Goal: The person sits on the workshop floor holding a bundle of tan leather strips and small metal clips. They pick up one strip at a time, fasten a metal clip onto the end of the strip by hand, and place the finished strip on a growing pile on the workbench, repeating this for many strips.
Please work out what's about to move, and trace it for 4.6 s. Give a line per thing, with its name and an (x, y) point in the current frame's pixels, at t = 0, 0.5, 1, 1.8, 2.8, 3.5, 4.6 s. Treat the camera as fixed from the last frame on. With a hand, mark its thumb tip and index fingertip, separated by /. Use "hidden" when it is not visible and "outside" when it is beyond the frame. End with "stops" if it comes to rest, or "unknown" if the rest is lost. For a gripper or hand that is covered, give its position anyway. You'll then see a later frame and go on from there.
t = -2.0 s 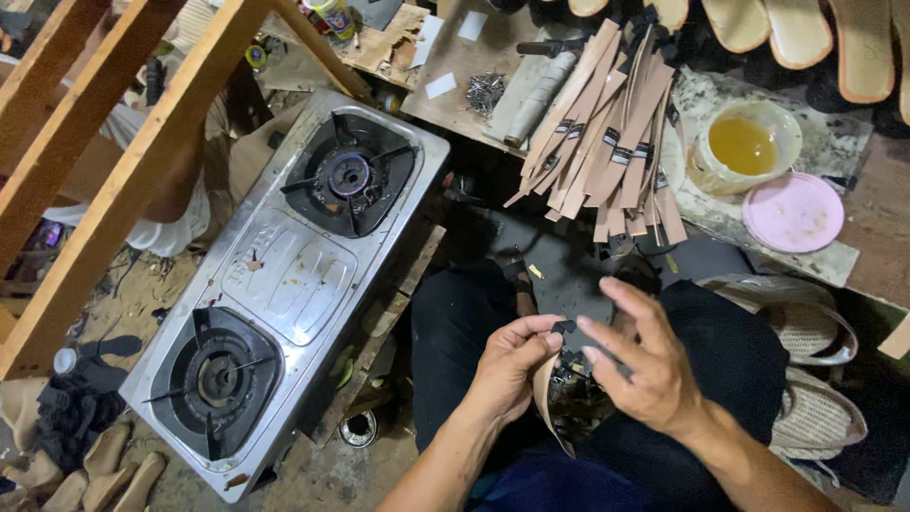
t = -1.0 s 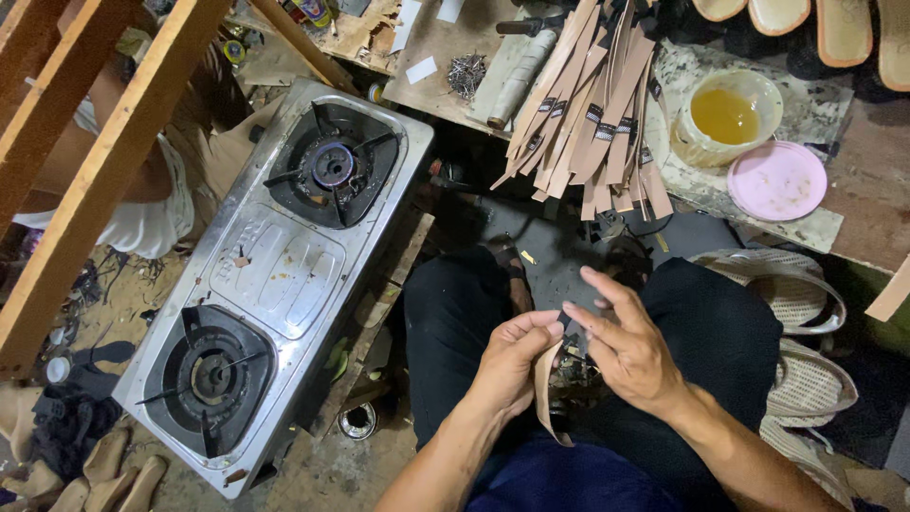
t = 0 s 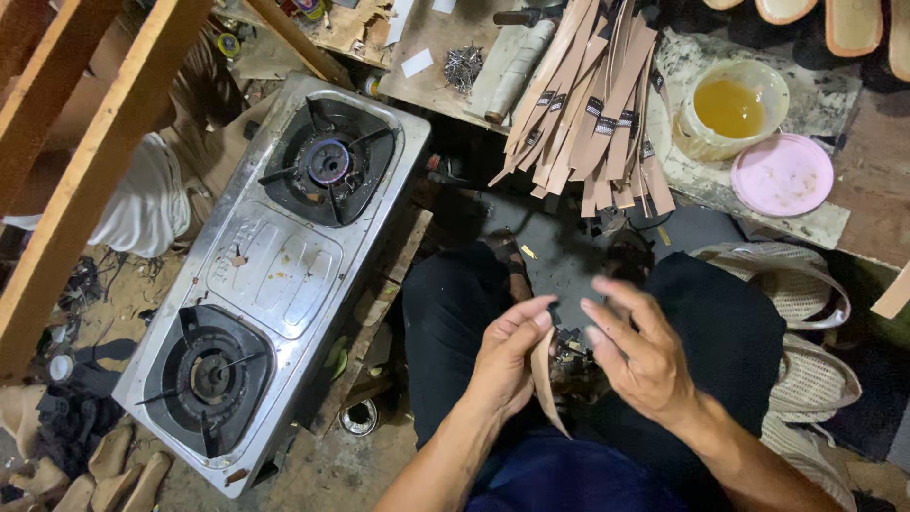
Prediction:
tan leather strip with black tip: (542, 370) (589, 298) (544, 289) (538, 283) (517, 270) (505, 279) (507, 281)
left hand: (544, 317)/(554, 300) (581, 349)/(585, 325) (554, 326)/(558, 317) (544, 315)/(547, 302) (522, 281)/(523, 270) (524, 289)/(522, 267) (531, 295)/(532, 276)
right hand: (593, 337)/(585, 305) (583, 329)/(611, 261) (674, 156)/(710, 119) (703, 115)/(740, 77) (689, 167)/(701, 165) (589, 334)/(562, 301) (613, 331)/(591, 334)

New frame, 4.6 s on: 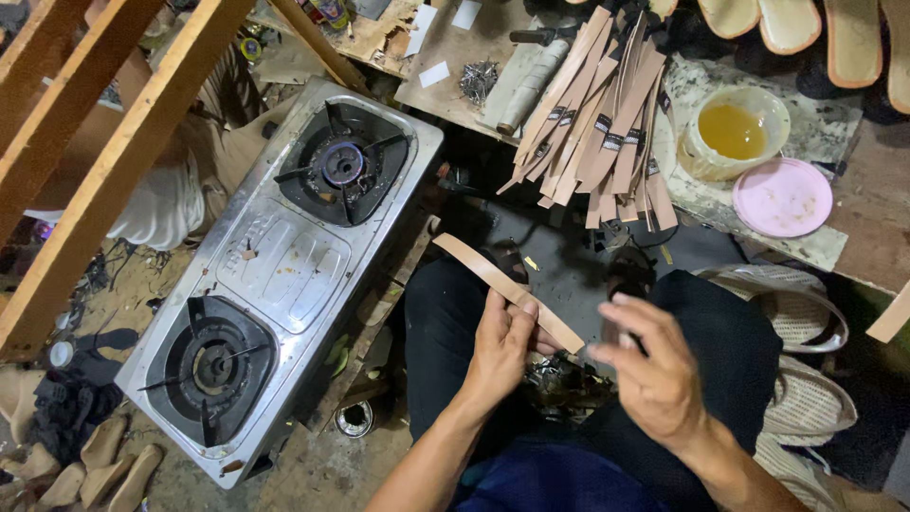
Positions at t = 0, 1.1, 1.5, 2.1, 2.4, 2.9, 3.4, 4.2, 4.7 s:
tan leather strip with black tip: (509, 290) outside stops
tan leather strip with black tip: hidden hidden hidden hidden (626, 166) (561, 347) (541, 353) (561, 368) (532, 318)
left hand: (533, 302)/(534, 284) (570, 386)/(568, 343) (572, 380)/(571, 352) (555, 358)/(558, 335) (532, 322)/(517, 282) (556, 326)/(560, 320) (546, 323)/(553, 307) (569, 349)/(581, 315) (505, 291)/(502, 281)
right hand: (612, 341)/(591, 342) outside outside (601, 205)/(590, 163) (602, 223)/(602, 193) (687, 188)/(709, 151) (717, 149)/(745, 150) (604, 326)/(570, 318) (576, 382)/(575, 323)

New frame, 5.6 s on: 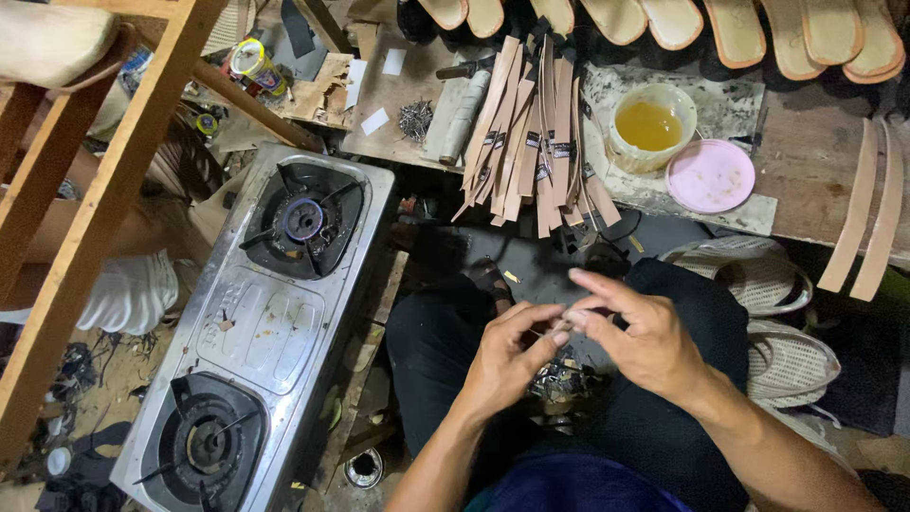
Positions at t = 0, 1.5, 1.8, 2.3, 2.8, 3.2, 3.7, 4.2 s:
tan leather strip with black tip: (560, 341) (515, 363) (513, 365) (569, 310) (860, 226) (859, 224) (853, 225) (861, 231)
left hand: (558, 337)/(560, 316) (520, 321)/(533, 292) (514, 318)/(525, 291) (495, 317)/(496, 284) (501, 337)/(508, 317) (469, 347)/(475, 332) (473, 348)/(478, 332) (480, 348)/(485, 333)
right hand: (579, 321)/(575, 274) (571, 298)/(541, 275) (567, 305)/(548, 275) (597, 352)/(611, 296) (850, 193)/outside (846, 198)/outside (848, 192)/(899, 147) (854, 182)/(898, 137)

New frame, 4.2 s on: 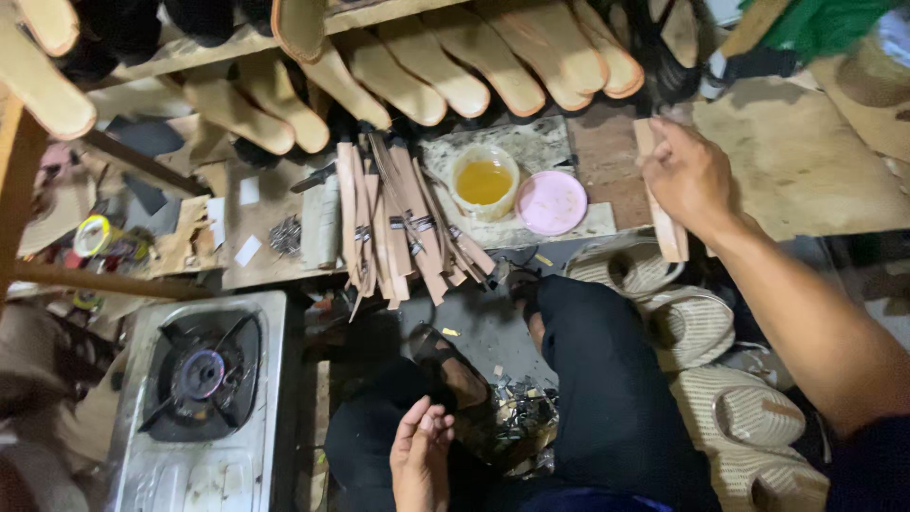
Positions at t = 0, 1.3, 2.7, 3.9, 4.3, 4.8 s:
tan leather strip with black tip: hidden hidden (463, 411) (431, 399) (442, 339) (438, 368)
left hand: (424, 417)/(427, 399) (444, 428)/(446, 413) (454, 391)/(456, 359) (410, 377)/(407, 355) (373, 382)/(335, 373) (431, 355)/(436, 347)
right hand: (643, 162)/(653, 121) (416, 434)/(387, 410) (484, 375)/(439, 370) (475, 393)/(449, 347) (505, 332)/(500, 276) (464, 283)/(449, 235)

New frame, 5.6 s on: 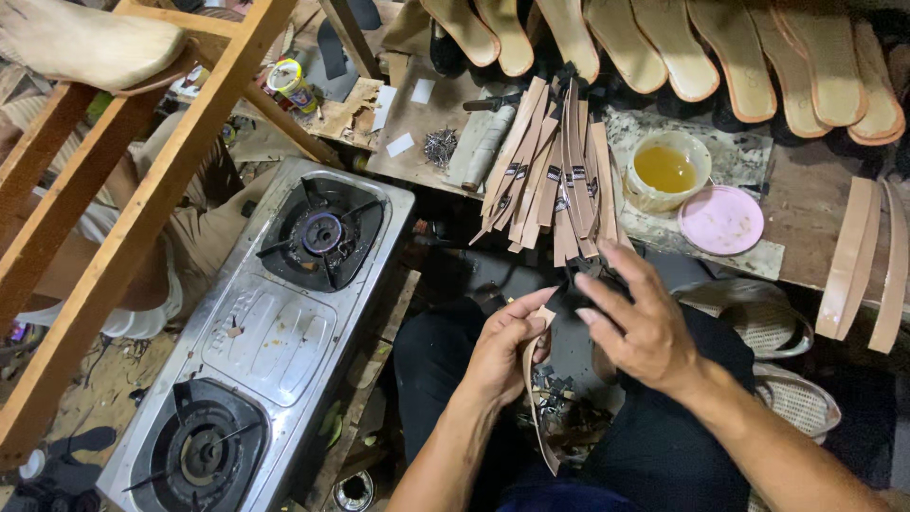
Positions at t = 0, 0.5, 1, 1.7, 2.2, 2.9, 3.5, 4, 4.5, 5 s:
tan leather strip with black tip: (529, 387) (531, 389) (537, 377) (578, 360) outside outside stops
tan leather strip with black tip: hidden hidden hidden hidden hidden hidden hidden (613, 198) (511, 339) (557, 384)
left hand: (542, 322)/(558, 293) (538, 328)/(559, 293) (522, 313)/(527, 277) (562, 334)/(545, 298) (533, 350)/(531, 325) (508, 367)/(514, 349) (520, 353)/(523, 340) (505, 338)/(506, 317) (509, 311)/(522, 293) (546, 358)/(551, 335)
right hand: (576, 316)/(576, 276) (587, 307)/(556, 288) (549, 390)/(560, 331) (604, 414)/(619, 351) outside (907, 288)/outside (647, 254)/(653, 215) (617, 239)/(618, 194) (553, 419)/(544, 361) (561, 355)/(586, 277)

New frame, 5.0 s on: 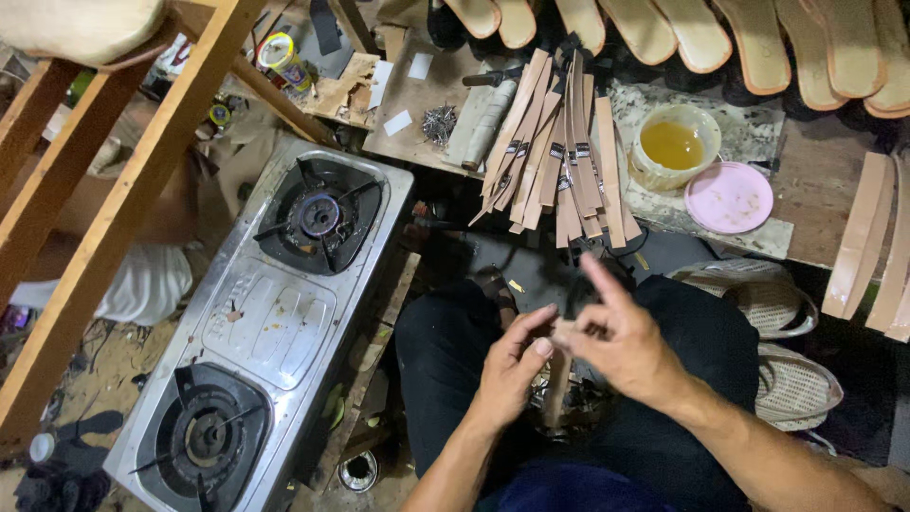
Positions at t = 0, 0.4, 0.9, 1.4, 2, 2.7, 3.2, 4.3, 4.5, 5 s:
tan leather strip with black tip: (559, 370) (538, 381) (537, 393) (547, 397) (534, 352) (518, 320) (506, 305) (516, 312) (526, 321) (736, 287)
left hand: (548, 345)/(553, 321) (531, 343)/(536, 335) (533, 337)/(549, 317) (549, 340)/(559, 315) (517, 316)/(518, 291) (547, 352)/(545, 350) (531, 316)/(533, 313) (535, 324)/(543, 313) (547, 335)/(551, 322) (594, 401)/(594, 378)
right hand: (563, 341)/(589, 261) (636, 215)/(652, 183) (614, 258)/(620, 244) (583, 338)/(552, 318) (548, 393)/(553, 329) (651, 196)/(674, 171) (604, 297)/(603, 285) (613, 351)/(579, 341) (622, 350)/(598, 334) (762, 342)/(770, 335)

